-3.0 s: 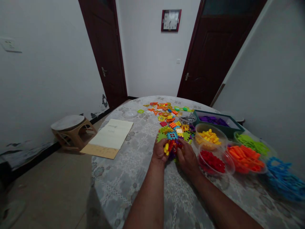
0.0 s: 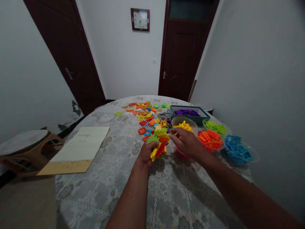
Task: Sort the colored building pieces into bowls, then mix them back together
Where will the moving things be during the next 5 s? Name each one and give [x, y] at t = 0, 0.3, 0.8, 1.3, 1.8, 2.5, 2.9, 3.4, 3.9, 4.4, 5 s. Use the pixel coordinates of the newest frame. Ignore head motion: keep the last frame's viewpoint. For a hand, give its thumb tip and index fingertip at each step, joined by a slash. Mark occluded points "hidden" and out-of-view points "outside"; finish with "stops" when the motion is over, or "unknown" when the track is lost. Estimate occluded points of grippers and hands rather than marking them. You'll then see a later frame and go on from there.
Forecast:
handful of mixed building pieces: [159, 145] [159, 145] [159, 145] [160, 147] [159, 149] [159, 149] [158, 149] [159, 154] [158, 149] stops
yellow gear piece: [164, 136] [165, 136] [171, 132] hidden hidden hidden hidden hidden hidden hidden hidden
green gear piece: [160, 134] [160, 134] [161, 134] [164, 134] [175, 131] [213, 122] hidden hidden hidden hidden hidden
green gear piece: [152, 139] [154, 140] [154, 140] [156, 141] [155, 141] [157, 141] [156, 141] [158, 145] [203, 118] [209, 123] hidden
left hand: [160, 145]/[163, 137] [161, 145]/[164, 139] [160, 144]/[164, 140] [162, 146]/[165, 140] [162, 145]/[163, 138] [157, 135]/[162, 138] [151, 131]/[164, 138] [157, 133]/[169, 139] [152, 132]/[162, 139] [149, 131]/[159, 138] [150, 131]/[159, 137]
right hand: [172, 136]/[169, 133] [168, 136]/[167, 138] [177, 130]/[175, 130] [174, 127]/[171, 126] [179, 129]/[176, 126] [219, 120]/[216, 118] [203, 122]/[199, 121] [162, 146]/[155, 138] [207, 115]/[205, 114] [214, 121]/[210, 119] [206, 122]/[205, 123]

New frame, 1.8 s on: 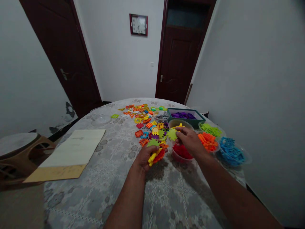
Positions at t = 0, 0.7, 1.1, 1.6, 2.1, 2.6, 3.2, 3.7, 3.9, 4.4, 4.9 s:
green gear piece: [173, 134] [209, 125] hidden hidden hidden hidden hidden hidden hidden hidden hidden
green gear piece: [153, 144] [155, 144] [154, 144] [156, 148] [200, 121] [205, 125] hidden hidden hidden hidden hidden
red gear piece: hidden hidden hidden hidden [158, 155] [157, 153] [157, 153] [156, 154] [157, 153] [159, 154] [161, 149]
left hand: [160, 148]/[161, 141] [154, 137]/[160, 141] [148, 134]/[162, 141] [154, 136]/[166, 141] [150, 135]/[159, 142] [147, 134]/[157, 140] [147, 133]/[157, 140] [148, 135]/[156, 140] [148, 134]/[157, 141] [149, 133]/[158, 141] [158, 141]/[163, 143]
right hand: [176, 132]/[174, 129] [215, 123]/[212, 121] [199, 125]/[196, 123] [160, 148]/[152, 141] [203, 118]/[201, 117] [210, 124]/[206, 122] [202, 125]/[201, 126] [183, 119]/[185, 120] unknown

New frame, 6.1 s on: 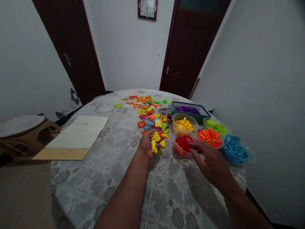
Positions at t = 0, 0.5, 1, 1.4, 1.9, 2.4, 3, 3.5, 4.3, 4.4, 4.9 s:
yellow ridged block: [154, 147] [154, 146] [160, 142] [188, 119] hidden hidden hidden hidden hidden hidden hidden
yellow ridged block: [156, 136] [155, 136] [155, 135] [156, 134] [160, 136] [159, 140] [181, 120] hidden hidden hidden hidden
orange lattice piece: hidden hidden hidden hidden hidden hidden [165, 136] [166, 139] [214, 134] hidden hidden
left hand: [156, 130]/[157, 130] [154, 130]/[155, 130] [154, 131]/[153, 128] [153, 131]/[155, 128] [157, 133]/[160, 127] [157, 132]/[160, 128] [157, 132]/[160, 128] [160, 133]/[164, 129] [159, 132]/[161, 130] stops
right hand: [191, 150]/[189, 146] [158, 157]/[156, 145] [162, 144]/[159, 140] [191, 120]/[188, 116] [166, 137]/[163, 129] [163, 142]/[159, 139] [181, 126]/[178, 123] [172, 141]/[168, 138] [229, 136]/[228, 135] [225, 137]/[223, 136] [229, 136]/[222, 132]

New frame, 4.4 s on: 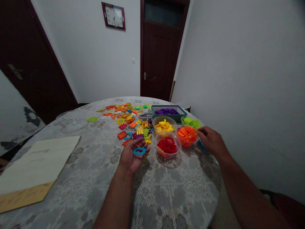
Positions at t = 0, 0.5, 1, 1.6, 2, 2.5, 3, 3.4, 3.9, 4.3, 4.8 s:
blue ring piece: [139, 151] [139, 152] [139, 153] [156, 149] [201, 128] [224, 136] hidden hidden hidden hidden hidden
pile of mixed building pieces: [135, 132] [135, 132] [135, 132] [135, 132] [135, 132] [135, 132] [135, 132] [135, 132] [135, 132] [138, 138] [138, 139]
left hand: [139, 141]/[141, 139] [137, 140]/[140, 139] [135, 138]/[142, 140] [134, 138]/[139, 139] [133, 140]/[136, 139] [134, 140]/[136, 139] [128, 139]/[130, 139] [120, 140]/[119, 141] [126, 138]/[124, 133] [132, 123]/[127, 118] [135, 125]/[129, 122]
right hand: [198, 132]/[197, 132] [200, 131]/[195, 129] [145, 160]/[140, 155] [158, 146]/[155, 147] [205, 129]/[203, 126] [228, 135]/[228, 132] [222, 135]/[220, 132] [139, 182]/[135, 164] [135, 176]/[127, 169] [132, 182]/[126, 182] [131, 180]/[127, 182]

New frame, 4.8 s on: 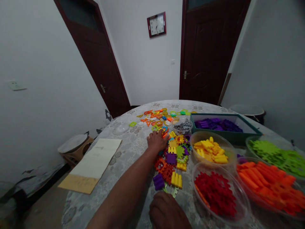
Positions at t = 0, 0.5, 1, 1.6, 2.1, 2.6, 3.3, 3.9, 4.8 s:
pile of mixed building pieces: [171, 156] [169, 156] [170, 156] [168, 162] [170, 162] [163, 172] [168, 175] [167, 174] [167, 178]
left hand: [168, 136]/[162, 131] [162, 135]/[159, 129] [166, 140]/[163, 136] [165, 140]/[163, 133] [175, 137]/[173, 134] [162, 149]/[164, 149] [184, 147]/[186, 138] [185, 152]/[185, 145] [197, 156]/[195, 147]
right hand: [156, 213]/[151, 216] [156, 213]/[151, 218] [156, 212]/[151, 216] [158, 218]/[151, 216] [157, 216]/[152, 215] [158, 223]/[150, 221] [157, 223]/[150, 219] [157, 222]/[151, 221] [156, 224]/[151, 222]

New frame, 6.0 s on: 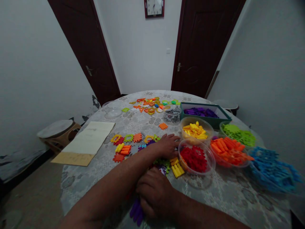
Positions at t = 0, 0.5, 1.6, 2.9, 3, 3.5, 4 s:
small clear bowl of gray pieces: [172, 113] [172, 113] [172, 113] [170, 134] [173, 138] [171, 139] [171, 139]
pile of mixed building pieces: [147, 156] [143, 159] [142, 161] [139, 170] [139, 170] [137, 175] [135, 171]
left hand: [181, 155]/[185, 147] [171, 161]/[172, 159] [160, 142]/[158, 140] [164, 142]/[166, 139] [164, 143]/[167, 141] [144, 152]/[146, 142] [135, 223]/[125, 183]
right hand: [143, 199]/[137, 197] [141, 199]/[137, 196] [142, 194]/[138, 192] [148, 186]/[143, 185] [148, 185]/[144, 184] [150, 185]/[145, 185] [156, 164]/[153, 155]

